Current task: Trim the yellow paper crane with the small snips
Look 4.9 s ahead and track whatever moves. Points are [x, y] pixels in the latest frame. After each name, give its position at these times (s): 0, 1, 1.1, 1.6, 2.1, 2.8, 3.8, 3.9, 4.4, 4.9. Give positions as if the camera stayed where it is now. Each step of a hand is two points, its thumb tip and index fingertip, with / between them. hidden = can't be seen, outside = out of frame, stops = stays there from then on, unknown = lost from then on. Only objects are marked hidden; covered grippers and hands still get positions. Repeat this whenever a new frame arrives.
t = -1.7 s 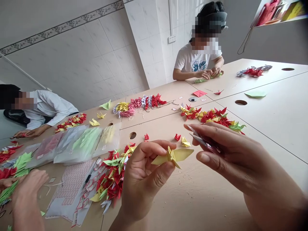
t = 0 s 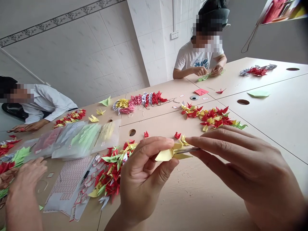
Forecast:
yellow paper crane: [172, 152] [178, 162] [177, 161] [172, 156] [170, 158] [167, 162] stops
small pink-handled snips: [193, 149] [202, 153] [201, 152] [214, 142] [214, 147] [211, 140] [197, 158] stops
left hand: [175, 160]/[173, 147] [169, 157]/[166, 155] [168, 155]/[165, 155] [165, 155]/[161, 152] [170, 167]/[161, 153] [160, 151]/[163, 145] [161, 145]/[170, 150] stops
right hand: [198, 149]/[188, 145] [198, 152]/[187, 147] [197, 151]/[187, 145] [201, 149]/[201, 138] [206, 148]/[200, 140] [202, 144]/[200, 141] [195, 157]/[185, 153] [196, 158]/[186, 155] [199, 159]/[189, 155] [200, 156]/[188, 153]

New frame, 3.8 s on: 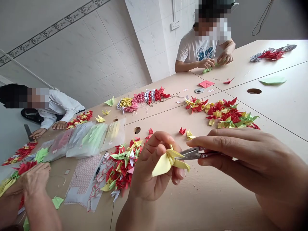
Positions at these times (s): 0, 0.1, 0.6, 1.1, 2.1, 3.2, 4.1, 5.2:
yellow paper crane: [170, 159] [170, 159] [169, 159] [171, 159] [170, 160] [170, 160] [170, 160] [171, 145]
small pink-handled snips: [200, 153] [200, 153] [199, 154] [201, 153] [201, 153] [200, 151] [200, 152] [219, 146]
left hand: [162, 142]/[172, 147] [163, 142]/[172, 148] [162, 143]/[171, 147] [162, 142]/[172, 147] [162, 143]/[171, 145] [163, 142]/[171, 146] [164, 143]/[171, 147] [168, 147]/[156, 131]
right hand: [199, 152]/[187, 149] [199, 154]/[189, 151] [203, 155]/[192, 151] [204, 152]/[191, 149] [204, 153]/[191, 147] [188, 162]/[180, 142] [204, 153]/[190, 147] [232, 143]/[218, 156]

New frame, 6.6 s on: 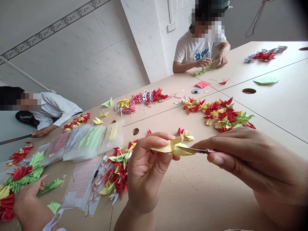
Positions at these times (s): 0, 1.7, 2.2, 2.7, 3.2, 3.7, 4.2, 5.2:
yellow paper crane: [173, 147] [174, 153] [177, 155] [178, 161] [174, 161] [179, 162] [181, 162] [179, 160]
small pink-handled snips: [204, 151] hidden hidden hidden [238, 137] [232, 130] [231, 131] [217, 129]
left hand: [167, 151]/[166, 146] [171, 151]/[169, 142] [172, 153]/[171, 145] [174, 152]/[176, 148] [172, 158]/[172, 149] [175, 158]/[172, 152] [178, 160]/[174, 151] [175, 158]/[170, 151]

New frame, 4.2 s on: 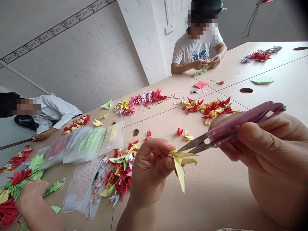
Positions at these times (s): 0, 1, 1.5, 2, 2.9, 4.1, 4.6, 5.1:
yellow paper crane: [179, 160] [177, 158] [170, 153] [167, 158] stops
small pink-handled snips: [226, 130] [212, 127] [230, 117] [217, 131] [200, 151] stops
left hand: [175, 158]/[172, 149] [173, 156]/[168, 150] [168, 159]/[159, 150] [163, 158]/[160, 152] [159, 153]/[162, 152] [157, 152]/[166, 152] [158, 154]/[166, 151] [159, 153]/[165, 152]
right hand: [233, 124]/[217, 131] [220, 123]/[207, 140] [230, 116]/[221, 120] unknown

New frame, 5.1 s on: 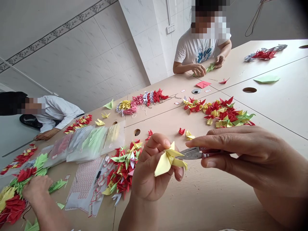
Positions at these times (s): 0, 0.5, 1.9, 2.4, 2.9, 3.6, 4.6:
yellow paper crane: [169, 159] [170, 159] [171, 158] [171, 159] [171, 159] [172, 158] [146, 171]
small pink-handled snips: [202, 153] [201, 152] [203, 149] [202, 152] [204, 152] [203, 151] [211, 152]
left hand: [162, 153]/[168, 152] [162, 154]/[169, 151] [161, 151]/[170, 148] [164, 155]/[171, 149] [164, 153]/[169, 151] [165, 153]/[169, 150] [148, 169]/[142, 169]
right hand: [195, 159]/[182, 147] [197, 158]/[185, 146] [200, 155]/[187, 147] [201, 158]/[184, 147] [200, 157]/[187, 144] [201, 152]/[187, 143] [209, 153]/[207, 152]

